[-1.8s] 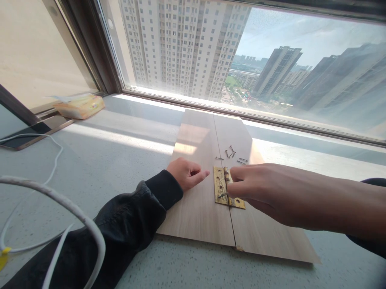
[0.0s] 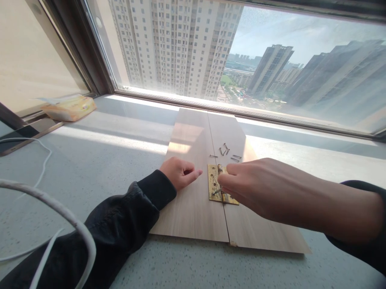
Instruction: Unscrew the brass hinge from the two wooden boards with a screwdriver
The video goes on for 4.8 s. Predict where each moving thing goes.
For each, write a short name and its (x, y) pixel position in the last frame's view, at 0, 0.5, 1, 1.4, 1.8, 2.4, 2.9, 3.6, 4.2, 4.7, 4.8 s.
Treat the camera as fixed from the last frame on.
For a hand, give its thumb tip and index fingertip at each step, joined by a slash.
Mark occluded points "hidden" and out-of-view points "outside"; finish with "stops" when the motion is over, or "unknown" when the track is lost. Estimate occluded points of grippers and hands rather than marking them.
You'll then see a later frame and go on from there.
small black-handled screwdriver: (222, 189) (224, 187) (227, 185) (225, 187) (226, 183) (230, 179) (231, 174) (238, 182) (237, 188) (233, 187) (230, 186)
left hand: (201, 172)/(184, 178) (201, 172)/(184, 178) (201, 172)/(184, 179) (206, 178)/(198, 177) (231, 190)/(237, 182) (244, 194)/(233, 181) (238, 189)/(229, 185) (241, 195)/(238, 182) (247, 200)/(250, 161) (245, 200)/(243, 162) (242, 197)/(239, 163)
right hand: (235, 187)/(241, 197) (223, 180)/(236, 189) (225, 188)/(233, 183) (240, 187)/(239, 194) (234, 191)/(217, 175) (231, 199)/(236, 195) (229, 177)/(249, 192) (229, 182)/(234, 186) (241, 189)/(234, 191) (237, 191)/(227, 188) (237, 192)/(223, 185)

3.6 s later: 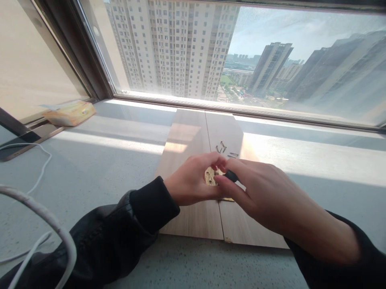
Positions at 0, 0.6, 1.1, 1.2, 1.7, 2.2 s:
small black-handled screwdriver: (229, 177) (226, 182) (222, 182) (220, 181) (224, 177) (269, 150)
left hand: (231, 189)/(228, 177) (237, 194)/(240, 155) (234, 193)/(233, 156) (232, 192)/(229, 158) (213, 191)/(212, 193) (215, 187)/(205, 190)
right hand: (219, 177)/(226, 181) (229, 183)/(224, 185) (226, 186)/(216, 182) (226, 186)/(213, 179) (232, 185)/(222, 179) (271, 149)/(273, 142)

